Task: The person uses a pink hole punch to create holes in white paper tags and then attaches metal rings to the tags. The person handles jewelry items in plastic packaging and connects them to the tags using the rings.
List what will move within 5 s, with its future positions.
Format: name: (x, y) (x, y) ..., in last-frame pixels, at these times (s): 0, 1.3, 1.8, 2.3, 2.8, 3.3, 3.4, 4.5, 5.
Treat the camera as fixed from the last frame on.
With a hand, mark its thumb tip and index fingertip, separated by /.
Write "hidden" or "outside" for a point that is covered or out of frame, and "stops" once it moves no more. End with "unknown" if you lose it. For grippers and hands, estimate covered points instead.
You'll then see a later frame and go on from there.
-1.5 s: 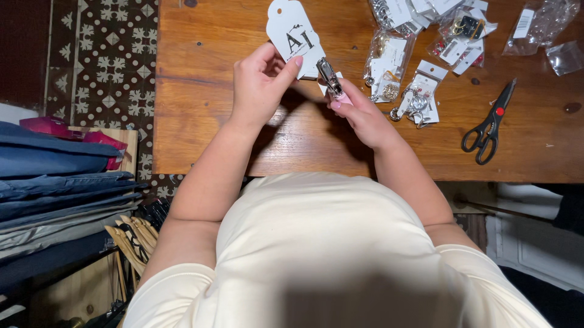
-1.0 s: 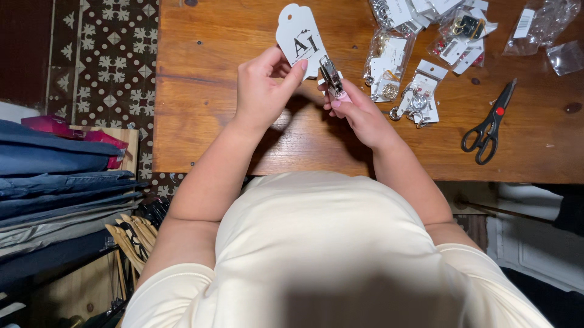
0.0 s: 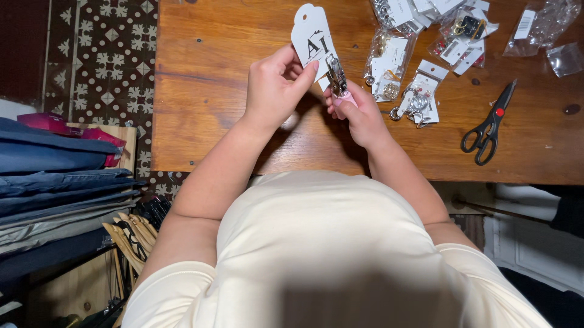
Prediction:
white paper tag with AI logo: (313, 41) (319, 44) (319, 44) (320, 44) (321, 45) (326, 52) (326, 52) (330, 39) (330, 40)
left hand: (315, 63)/(312, 65) (321, 65)/(316, 68) (321, 64)/(316, 69) (321, 64)/(316, 69) (322, 66)/(317, 70) (327, 71)/(322, 72) (327, 71)/(322, 72) (320, 56)/(309, 80) (321, 57)/(310, 83)
right hand: (336, 100)/(326, 96) (336, 101)/(326, 95) (336, 100)/(328, 96) (339, 101)/(329, 95) (338, 99)/(330, 99) (339, 98)/(341, 103) (339, 100)/(339, 102) (339, 114)/(325, 96) (336, 115)/(324, 97)

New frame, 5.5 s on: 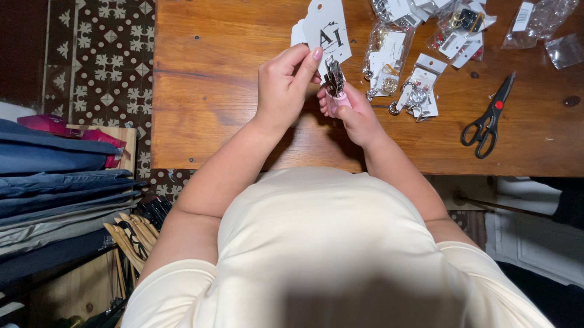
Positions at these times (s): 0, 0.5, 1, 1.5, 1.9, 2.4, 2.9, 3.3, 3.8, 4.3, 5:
white paper tag with AI logo: (328, 34) (328, 33) (328, 32) (332, 32) (326, 27) (294, 32) (263, 59) (288, 94) (283, 99) (281, 102) (277, 110)
pink-handled hole punch: (336, 86) (337, 85) (336, 84) (340, 85) (334, 87) (318, 123) (318, 128) (325, 128) stops
small clear jewelry bag with label: (387, 79) (387, 79) (387, 79) (387, 79) (387, 79) (387, 79) (387, 79) (387, 79) (389, 78) (377, 59) (391, 52)
left hand: (319, 52)/(309, 78) (320, 52)/(310, 79) (319, 52)/(309, 78) (323, 53)/(312, 80) (315, 45)/(305, 72) (285, 41)/(290, 54) (260, 68)/(261, 77) (285, 104)/(275, 109) (277, 105)/(260, 109) (327, 86)/(330, 71) (347, 60)/(347, 62)
right hand: (335, 112)/(322, 96) (334, 108)/(323, 96) (334, 107)/(323, 93) (334, 107)/(329, 100) (332, 120)/(321, 86) (323, 137)/(323, 117) (320, 124)/(323, 101) (402, 64)/(404, 61) (385, 97)/(391, 75) (380, 75)/(381, 68) (393, 68)/(394, 66)

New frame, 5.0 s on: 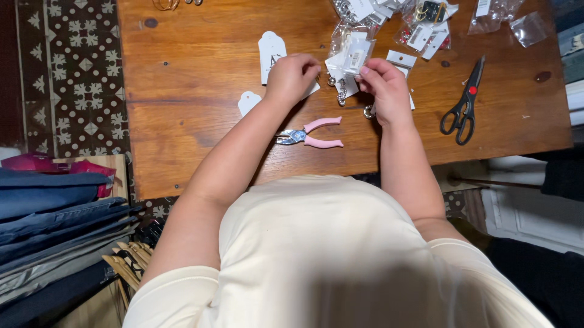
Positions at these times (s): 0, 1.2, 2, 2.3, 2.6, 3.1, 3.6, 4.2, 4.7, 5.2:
small clear jewelry bag with label: (354, 56) (273, 82) (270, 93) (269, 86) (268, 96) (269, 91) (269, 88) (272, 71) (284, 71) (284, 63)
left hand: (317, 66)/(318, 68) (275, 63)/(278, 69) (280, 68)/(282, 78) (273, 65)/(270, 78) (277, 67)/(274, 85) (265, 57)/(266, 78) (250, 42)/(263, 62) (254, 40)/(259, 46) (282, 59)/(277, 59) (283, 48)/(276, 48)
right hand: (362, 69)/(363, 66) (287, 76)/(288, 64) (287, 95)/(292, 89) (279, 79)/(289, 81) (283, 82)/(289, 84) (280, 87)/(284, 86) (297, 90)/(300, 93) (291, 87)/(289, 84) (305, 75)/(307, 72) (305, 71)/(315, 64)

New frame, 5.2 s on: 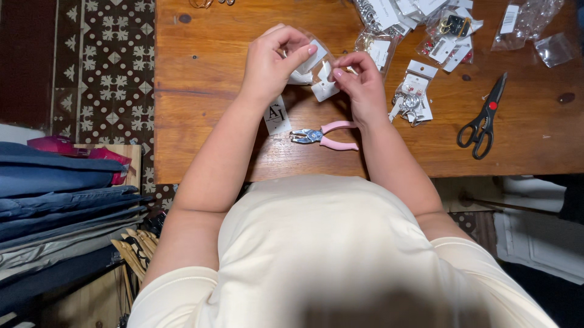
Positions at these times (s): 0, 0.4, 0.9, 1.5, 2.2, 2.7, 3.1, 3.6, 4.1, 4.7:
small clear jewelry bag with label: (315, 62) (324, 61) (328, 53) (335, 54) (337, 47) (342, 46) (344, 53) (332, 51) stops
gold hoop earring: hidden hidden hidden hidden hidden (378, 44) (379, 47) (299, 59) (273, 84) (285, 94)
left hand: (315, 48)/(308, 48) (321, 43)/(310, 37) (318, 36)/(313, 40) (331, 36)/(324, 38) (334, 28)/(327, 33) (337, 34)/(331, 39) (342, 40)/(346, 16) (296, 55)/(296, 56) (270, 85)/(269, 88) (280, 91)/(278, 84)
right hand: (333, 72)/(343, 66) (354, 62)/(333, 55) (339, 69)/(358, 72) (341, 66)/(343, 58) (349, 61)/(339, 50) (378, 41)/(377, 47) (389, 41)/(383, 51) (315, 80)/(319, 80) (279, 98)/(272, 86) (292, 94)/(289, 92)

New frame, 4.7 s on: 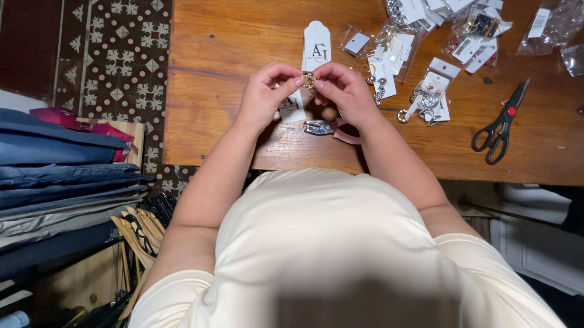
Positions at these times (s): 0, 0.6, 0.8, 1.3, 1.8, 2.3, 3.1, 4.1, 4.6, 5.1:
white paper tag with AI logo: (291, 106) (291, 106) (291, 106) (291, 100) (292, 100) (293, 100) (296, 80) (281, 110) (245, 125) (226, 125)
gold hoop earring: (308, 82) (327, 67) (326, 71) (329, 68) (332, 69) (338, 74) (324, 93) (307, 107) (262, 120) (245, 105)
left hand: (304, 78)/(302, 70) (281, 68)/(281, 68) (277, 66)/(279, 67) (295, 108)/(278, 83) (295, 107)/(283, 84) (295, 108)/(282, 79) (293, 70)/(289, 62) (310, 113)/(304, 98) (268, 122)/(266, 114) (240, 121)/(247, 116)
right hand: (316, 82)/(312, 80) (329, 68)/(331, 67) (328, 70)/(327, 71) (331, 69)/(332, 69) (335, 69)/(335, 69) (342, 72)/(341, 71) (326, 96)/(329, 92) (305, 109)/(319, 112) (279, 107)/(290, 98) (321, 42)/(320, 37)

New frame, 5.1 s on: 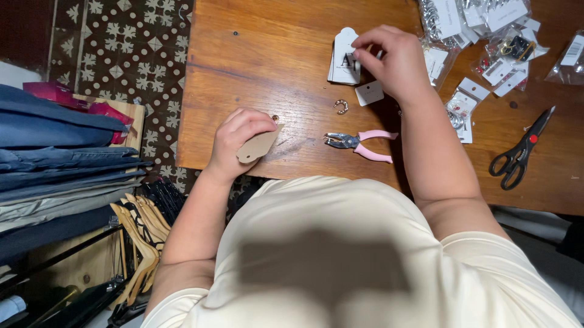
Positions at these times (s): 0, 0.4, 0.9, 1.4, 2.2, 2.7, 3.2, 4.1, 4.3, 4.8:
white paper tag with AI logo: (259, 145) (286, 142) (290, 139) (288, 132) (287, 131) (283, 130) (284, 119) (276, 89) (274, 87) (298, 159)
gold hoop earring: (275, 118) (298, 112) (300, 113) (299, 107) (298, 107) (293, 107) (298, 105) (295, 112) (294, 110) (318, 136)
left hand: (269, 136)/(276, 130) (290, 127)/(299, 124) (291, 128)/(296, 125) (292, 119)/(300, 122) (289, 116)/(299, 121) (284, 118)/(295, 120) (292, 119)/(296, 114) (291, 112)/(289, 102) (291, 111)/(285, 97) (308, 146)/(316, 146)
right hand: (355, 52)/(355, 47) (334, 84)/(336, 90) (325, 88)/(326, 89) (325, 89)/(330, 95) (327, 90)/(323, 90) (321, 93)/(319, 93) (321, 91)/(318, 95) (323, 93)/(313, 92) (321, 93)/(320, 94) (322, 143)/(333, 138)

